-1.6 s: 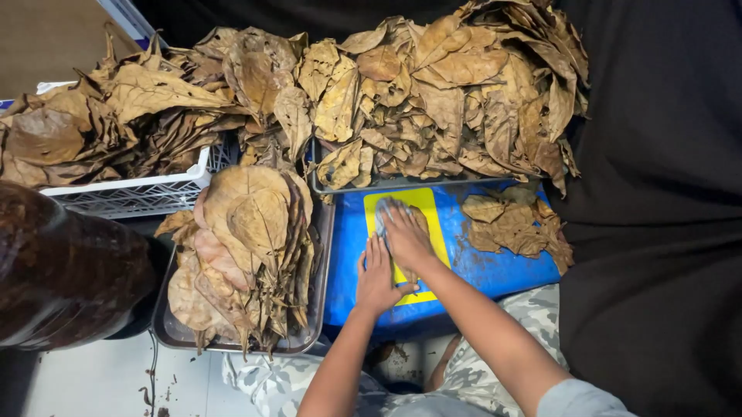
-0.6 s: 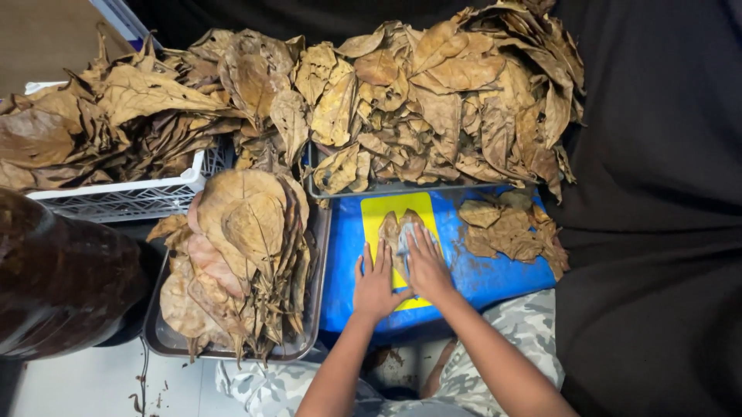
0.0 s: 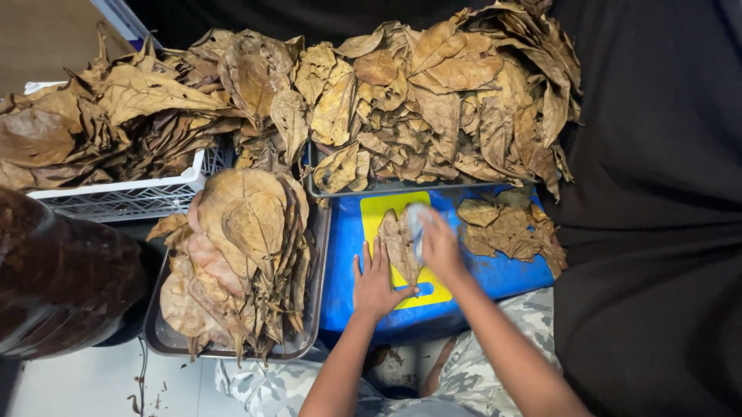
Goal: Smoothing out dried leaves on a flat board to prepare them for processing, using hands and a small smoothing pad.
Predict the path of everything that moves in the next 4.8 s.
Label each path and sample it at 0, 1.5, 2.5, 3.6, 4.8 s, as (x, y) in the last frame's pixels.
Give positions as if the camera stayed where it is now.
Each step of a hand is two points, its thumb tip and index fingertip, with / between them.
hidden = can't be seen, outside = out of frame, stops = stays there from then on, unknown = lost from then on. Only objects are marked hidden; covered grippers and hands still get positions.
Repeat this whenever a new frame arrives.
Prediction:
small grey-blue smoothing pad: (417, 225) (409, 267) (400, 221) (411, 209) (426, 220)
right hand: (427, 232)/(418, 218) (413, 291)/(402, 270) (408, 230)/(395, 214) (419, 220)/(411, 206) (437, 228)/(425, 214)

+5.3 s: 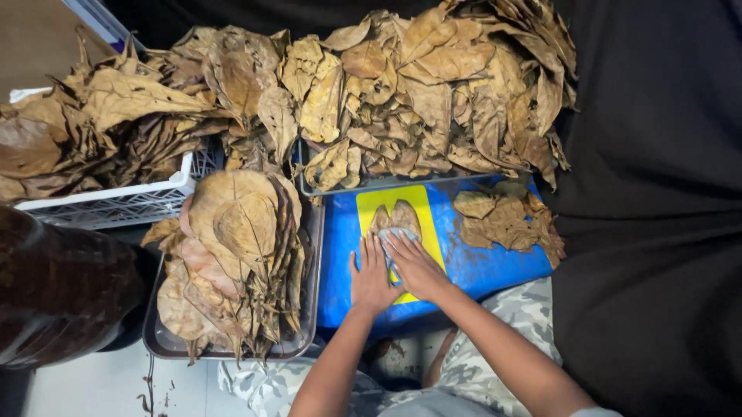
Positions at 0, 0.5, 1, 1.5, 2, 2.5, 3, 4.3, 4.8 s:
small grey-blue smoothing pad: (397, 242) (386, 204) (406, 257) (424, 198) (435, 204) (435, 204) (431, 202) (402, 265) (399, 239)
left hand: (408, 283)/(376, 238) (417, 282)/(380, 239) (403, 283)/(383, 239) (382, 276)/(379, 248) (377, 266)/(376, 253) (375, 260)/(383, 239) (414, 272)/(405, 252) (395, 278)/(387, 233) (407, 274)/(385, 239)
right hand: (398, 265)/(386, 243) (389, 213)/(382, 205) (411, 277)/(402, 258) (422, 217)/(423, 194) (394, 239)/(377, 224) (391, 235)/(373, 227) (433, 217)/(427, 196) (414, 278)/(396, 253) (408, 252)/(396, 227)

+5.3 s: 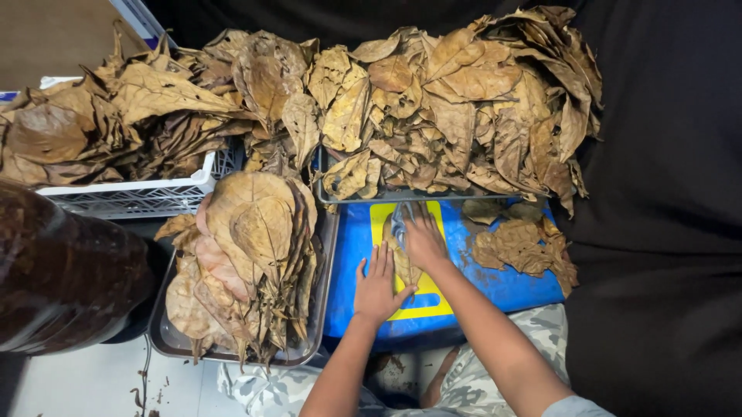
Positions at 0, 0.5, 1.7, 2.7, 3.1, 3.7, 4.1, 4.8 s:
small grey-blue smoothing pad: (402, 220) (430, 219) (405, 246) (423, 267) (410, 265) (421, 220) (433, 210) (406, 255)
tan dried leaf with a split tip: (403, 251) (411, 250) (415, 246) (417, 243) (416, 239) (413, 247) (415, 246) (418, 240)
right hand: (407, 233)/(403, 208) (436, 229)/(433, 209) (409, 255)/(400, 234) (430, 277)/(414, 269) (412, 278)/(408, 257) (421, 233)/(419, 212) (434, 227)/(431, 211) (411, 268)/(403, 253)

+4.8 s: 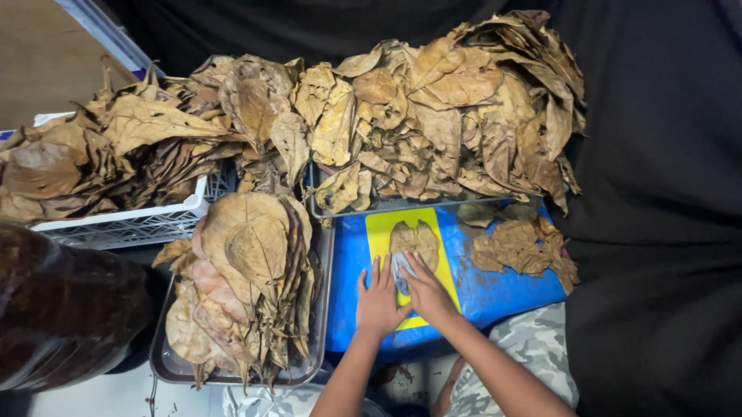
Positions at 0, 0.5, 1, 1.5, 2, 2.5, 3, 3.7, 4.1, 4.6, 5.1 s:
small grey-blue smoothing pad: (402, 269) (391, 234) (406, 230) (418, 273) (421, 228) (432, 230) stops
tan dried leaf with a split tip: (414, 253) (414, 259) (410, 256) (412, 253) (407, 258) (406, 255) (406, 249) (303, 248) (221, 233) (241, 249) (241, 249)
left hand: (413, 304)/(394, 263) (421, 302)/(391, 262) (421, 302)/(392, 260) (417, 301)/(388, 261) (416, 299)/(387, 262) (399, 291)/(391, 262) (400, 288)/(389, 260) (404, 293)/(390, 261) stops
right hand: (409, 282)/(400, 267) (398, 245)/(387, 234) (421, 241)/(407, 229) (426, 291)/(422, 267) (420, 242)/(422, 219) (424, 283)/(411, 253) (413, 289)/(402, 276) (282, 294)/(271, 281) (235, 318)/(213, 306) (307, 230)/(303, 210) (424, 98)/(427, 64)

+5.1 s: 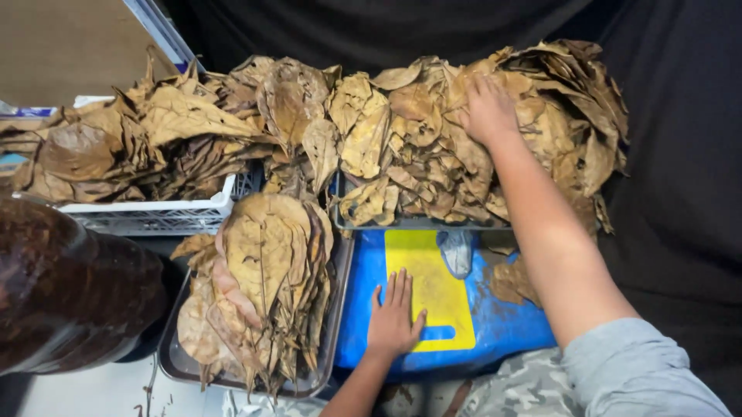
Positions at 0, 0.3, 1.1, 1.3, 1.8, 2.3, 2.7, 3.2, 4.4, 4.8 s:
small grey-blue smoothing pad: (456, 251) (456, 251) (456, 251) (456, 251) (454, 239) (426, 304) (423, 300) (412, 273) (425, 279) (437, 262)
small brown dried leaf: (473, 83) (469, 85) (429, 280) (430, 286) (424, 289) (426, 286) (428, 288) (423, 288) (422, 290) (428, 273)
left hand: (423, 311)/(406, 276) (425, 312)/(409, 276) (409, 301)/(401, 269) (412, 304)/(410, 272) (425, 314)/(415, 282) (419, 324)/(410, 278) (417, 324)/(403, 278) (428, 325)/(402, 278) (427, 325)/(407, 281) (429, 317)/(408, 280)
right hand: (464, 114)/(472, 79) (453, 106)/(453, 87) (431, 308)/(415, 304) (438, 318)/(418, 303) (457, 254)/(446, 238) (436, 323)/(422, 304) (420, 319)/(413, 295) (413, 280)/(405, 258) (428, 288)/(426, 270) (440, 266)/(437, 249)

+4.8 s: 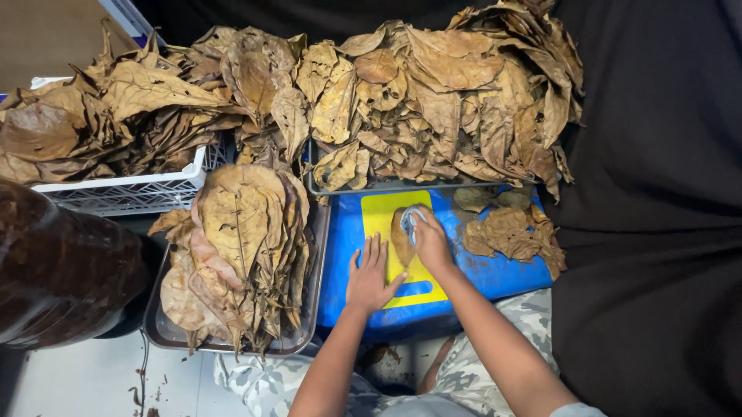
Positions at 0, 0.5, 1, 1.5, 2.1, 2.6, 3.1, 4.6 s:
small grey-blue smoothing pad: (412, 224) (397, 264) (392, 236) (406, 210) (394, 249) (401, 210) (418, 233) (403, 263)
small brown dried leaf: (405, 235) (405, 230) (402, 233) (400, 233) (407, 229) (399, 238) (410, 251) (407, 243)
left hand: (406, 275)/(385, 243) (388, 271)/(390, 248) (394, 266)/(386, 246) (394, 266)/(388, 244) (392, 268)/(388, 250) (395, 269)/(397, 254) (403, 277)/(401, 272) (398, 280)/(393, 252)
right hand: (416, 228)/(412, 212) (402, 272)/(395, 262) (403, 250)/(390, 231) (413, 217)/(408, 206) (404, 262)/(394, 242) (403, 223)/(402, 219) (425, 235)/(418, 226) (414, 272)/(399, 263)

